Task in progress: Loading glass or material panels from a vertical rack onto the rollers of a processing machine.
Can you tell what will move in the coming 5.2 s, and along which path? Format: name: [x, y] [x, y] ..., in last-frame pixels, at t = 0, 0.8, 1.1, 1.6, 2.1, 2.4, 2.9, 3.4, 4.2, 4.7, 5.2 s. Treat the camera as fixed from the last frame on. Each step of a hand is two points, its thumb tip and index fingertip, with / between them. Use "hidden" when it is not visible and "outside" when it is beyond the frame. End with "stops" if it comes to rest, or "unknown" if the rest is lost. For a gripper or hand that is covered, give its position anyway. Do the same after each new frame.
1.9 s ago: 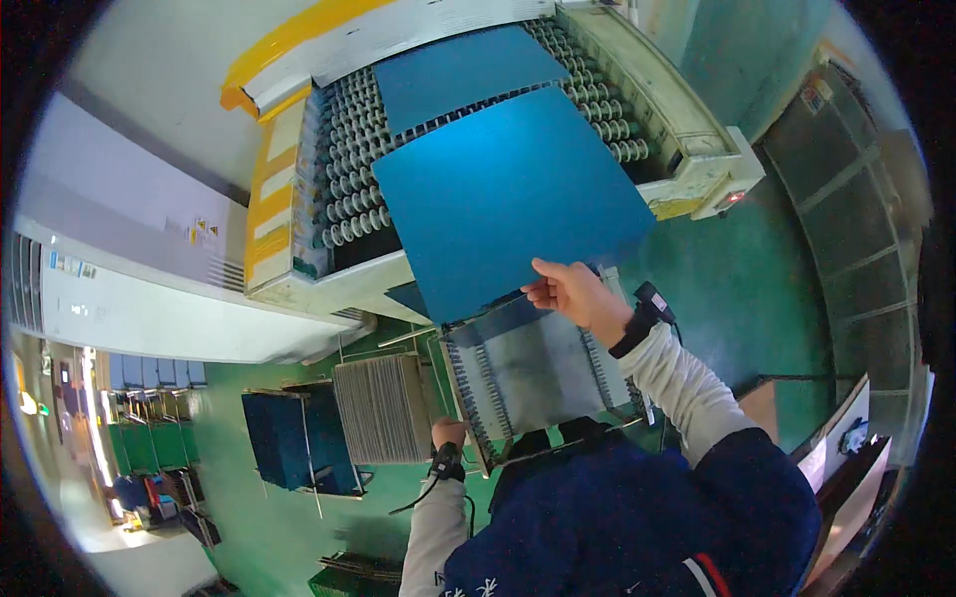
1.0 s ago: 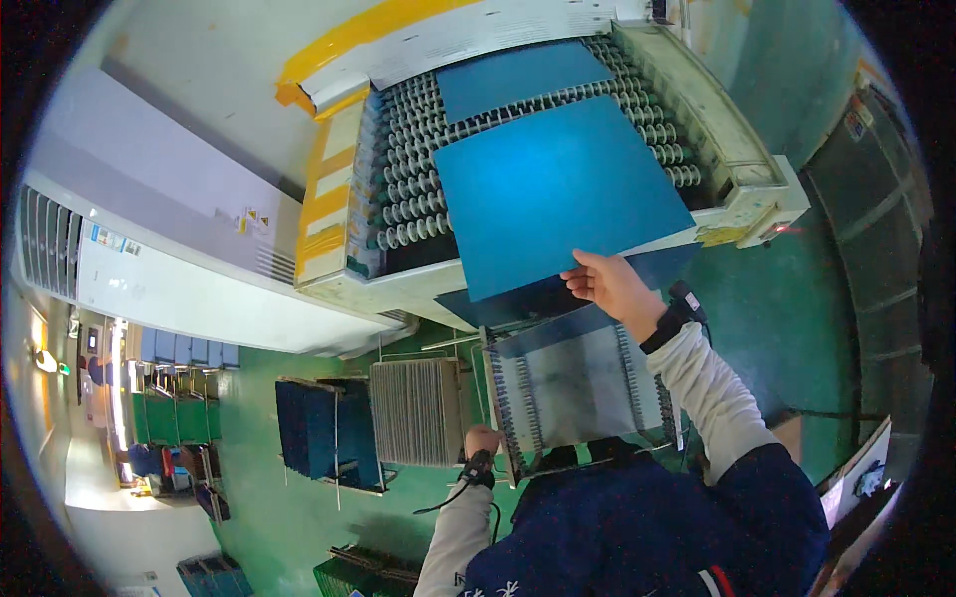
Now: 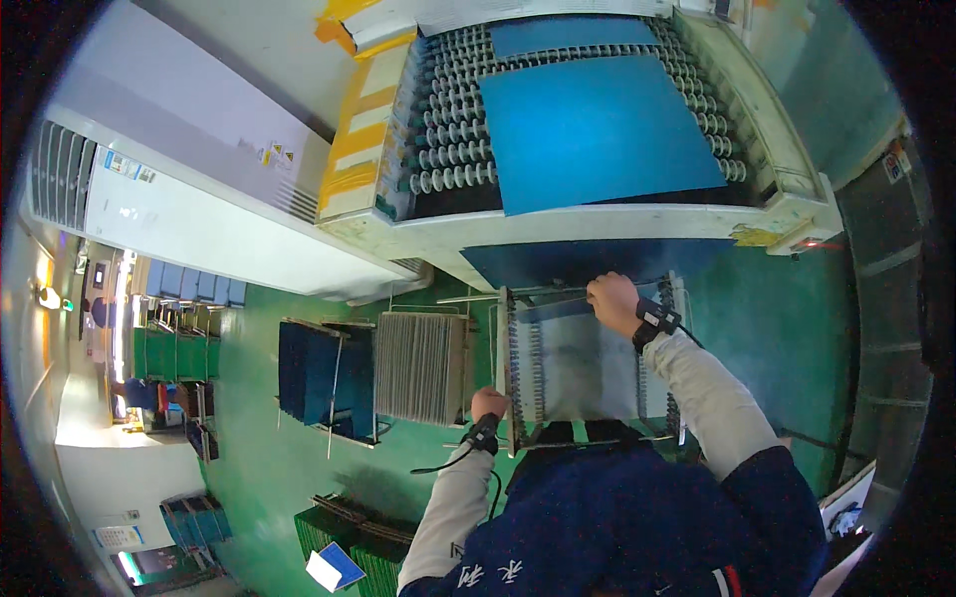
blue panel: [575, 293] [586, 247] [627, 243] [616, 242] [617, 234] [614, 219] [615, 189] [610, 174] [617, 151] [611, 146] [574, 103]
left hand: [507, 400]/[498, 400] [512, 396]/[502, 395] [509, 396]/[505, 395] [508, 392]/[502, 391] [509, 395]/[505, 392] [508, 395]/[504, 392] [512, 394]/[507, 391] [508, 395]/[504, 393] [543, 432]/[531, 436] [581, 455]/[570, 461] [577, 452]/[570, 455]
right hand: [593, 300]/[597, 299] [668, 258]/[674, 258] [703, 283]/[692, 276] [666, 313]/[659, 313] [650, 307]/[646, 303] [649, 291]/[642, 292] [650, 259]/[645, 259] [644, 239]/[641, 246] [646, 209]/[640, 212] [642, 202]/[635, 212] [580, 286]/[582, 282]

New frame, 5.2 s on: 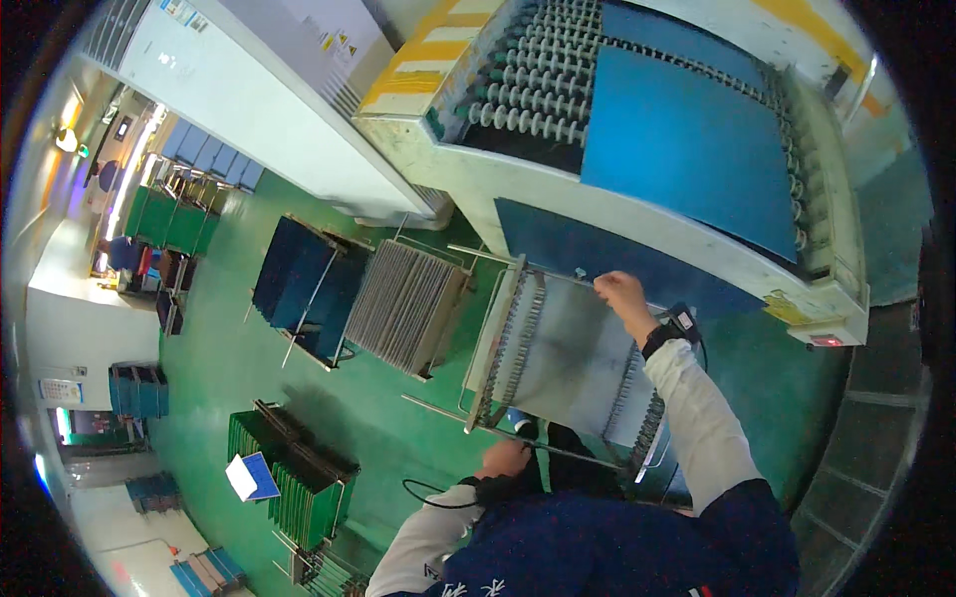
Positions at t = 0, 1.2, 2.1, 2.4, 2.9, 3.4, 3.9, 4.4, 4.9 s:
empty slotted metal rack: [571, 366] [571, 374] [568, 381] [570, 387] [568, 382] [562, 393] [478, 440] [332, 520] [274, 555]
left hand: [531, 450]/[522, 450] [539, 459]/[532, 460] [483, 409]/[490, 412] [484, 411]/[470, 401] [487, 407]/[469, 396] [480, 398]/[475, 405] [405, 472]/[415, 475] [319, 577]/[334, 575] outside
right hand: [595, 283]/[598, 280] [597, 278]/[600, 277] [617, 282]/[620, 282] [672, 310]/[681, 317] [620, 303]/[634, 311] [687, 382]/[684, 394] [562, 427]/[575, 441] [370, 438]/[386, 440] [265, 491]/[272, 485]

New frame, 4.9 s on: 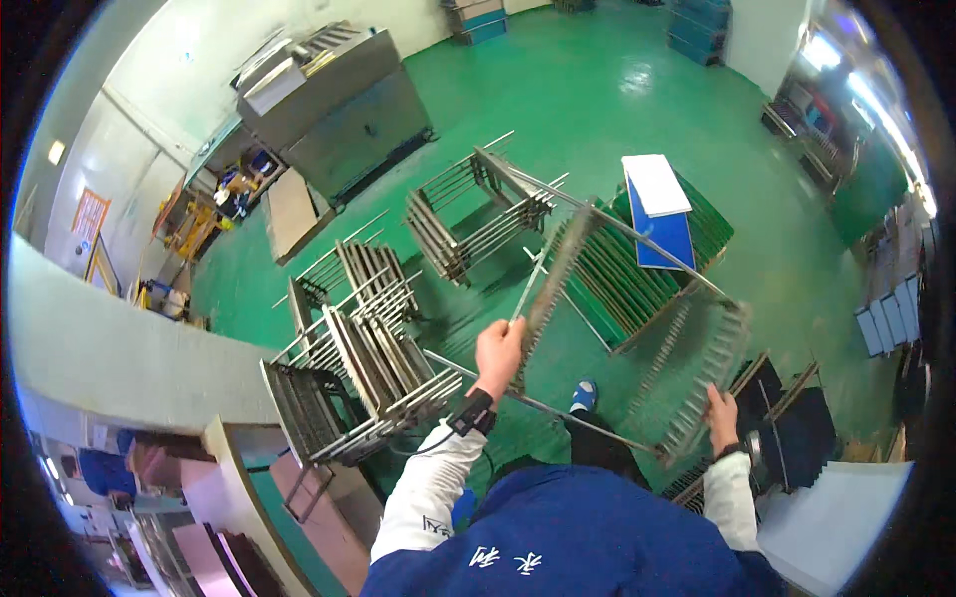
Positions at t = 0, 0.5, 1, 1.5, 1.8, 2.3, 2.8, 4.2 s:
empty slotted metal rack: [624, 328] [519, 193] [469, 183] [463, 179] [464, 192] [462, 195] [464, 196] [467, 204]
left hand: [522, 319]/[512, 340] [493, 126]/[475, 138] [489, 139]/[479, 140] [484, 160]/[479, 159] [444, 165]/[438, 163] [434, 202]/[430, 213] [430, 221]/[412, 228] [447, 227]/[430, 235]
right hand: [713, 387]/[710, 397] [538, 235]/[533, 254] [449, 211]/[436, 222] [468, 180]/[464, 190] [500, 171]/[513, 175] [498, 169]/[505, 178] [506, 161]/[512, 166] [515, 174]/[520, 182]

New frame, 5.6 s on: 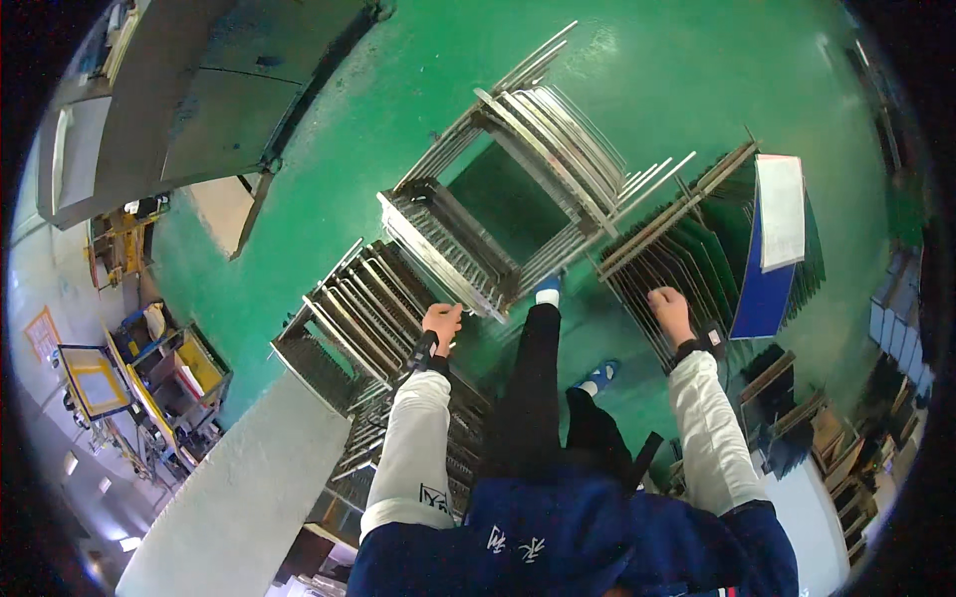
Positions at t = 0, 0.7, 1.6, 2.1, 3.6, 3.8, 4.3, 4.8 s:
metal rack filled with panels: hidden [708, 472] [708, 472] [708, 472] [700, 468] [698, 466] [703, 467] [708, 504]
left hand: [459, 306]/[458, 313] [528, 377]/[521, 378] [696, 404]/[690, 404] [746, 430]/[744, 430] [710, 440]/[695, 434] [706, 438]/[695, 437] [710, 439]/[706, 438] [734, 461]/[728, 461]
right hand: [654, 294]/[653, 295] [667, 475]/[663, 474] [591, 515]/[588, 515] [648, 508]/[643, 505] [701, 495]/[696, 494] [703, 492]/[698, 489] [706, 495]/[701, 495] [701, 538]/[696, 539]

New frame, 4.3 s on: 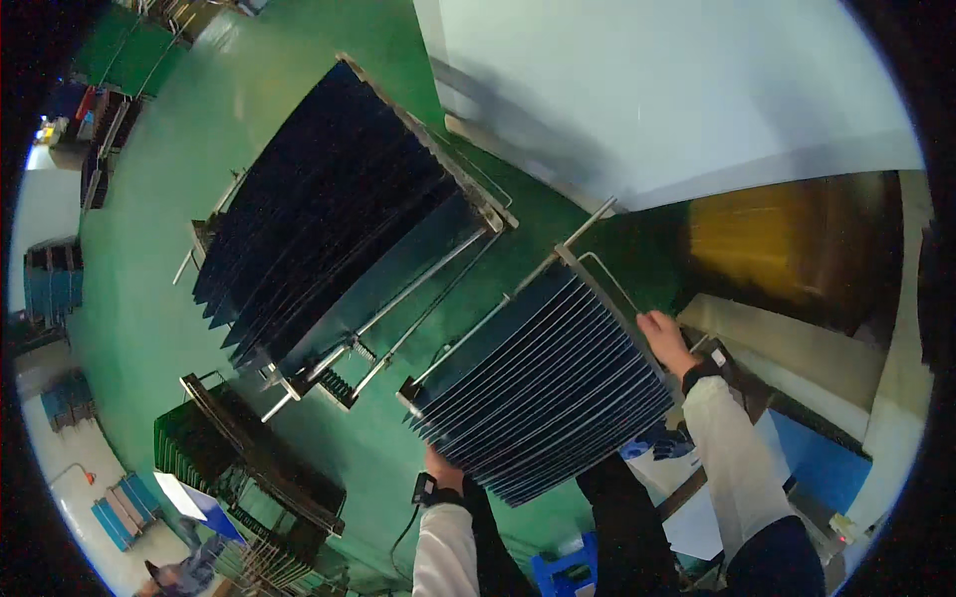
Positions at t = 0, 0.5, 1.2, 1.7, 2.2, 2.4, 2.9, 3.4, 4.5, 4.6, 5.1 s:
metal rack filled with panels: [538, 381] [553, 464] [676, 542] [748, 508] [768, 478] [795, 497] stops
left hand: [431, 435]/[444, 425] [381, 478]/[401, 471] [451, 543]/[490, 525] [765, 460]/[754, 461] [804, 428]/[794, 426] [803, 471]/[803, 454] [766, 470]/[752, 461] [725, 494]/[708, 485] [676, 488]/[677, 496] [680, 494]/[679, 508] [700, 513]/[698, 512]
right hand: [639, 318]/[645, 324] [717, 429]/[713, 442] [776, 502]/[761, 502] [770, 528]/[758, 532] [787, 504]/[777, 508] [808, 497]/[802, 500] [851, 449]/[847, 440] [844, 447]/[843, 448] unknown

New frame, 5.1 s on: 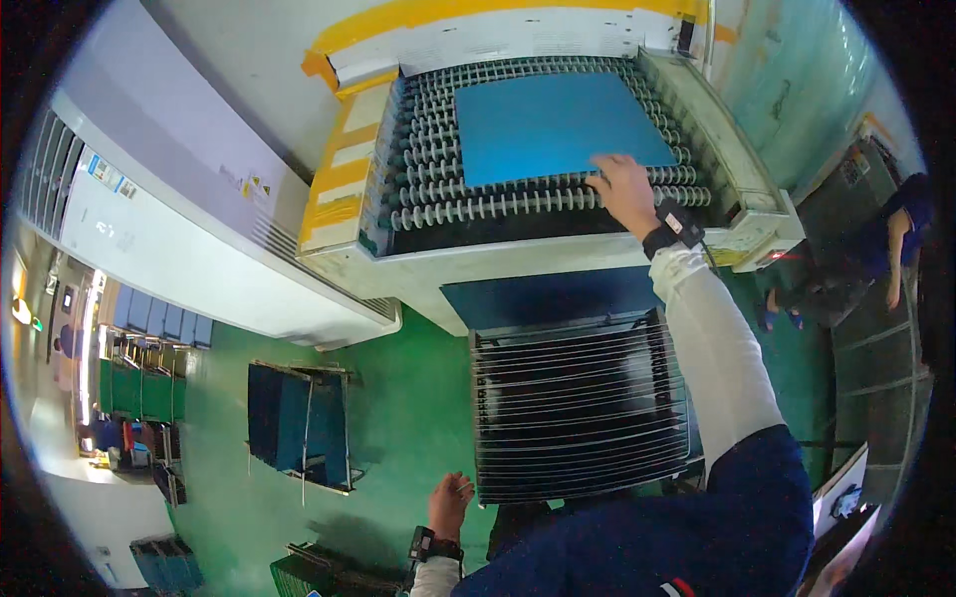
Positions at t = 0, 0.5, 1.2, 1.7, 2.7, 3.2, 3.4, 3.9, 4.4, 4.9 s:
blue panel: hidden hidden [579, 335] [608, 325] [573, 196] [570, 171] [569, 167] [559, 157] stops
left hand: [446, 477]/[460, 477] [486, 449]/[467, 443] [486, 449]/[469, 447] [490, 450]/[473, 446] [496, 447]/[481, 446] stops
right hand: [593, 178]/[596, 161] [581, 346]/[586, 335] [579, 337]/[584, 327] [623, 308]/[631, 305] [633, 261]/[618, 240] [615, 243]/[600, 215] [607, 254]/[599, 225] [589, 348]/[601, 338] [590, 339]/[597, 333] [619, 330]/[626, 332]

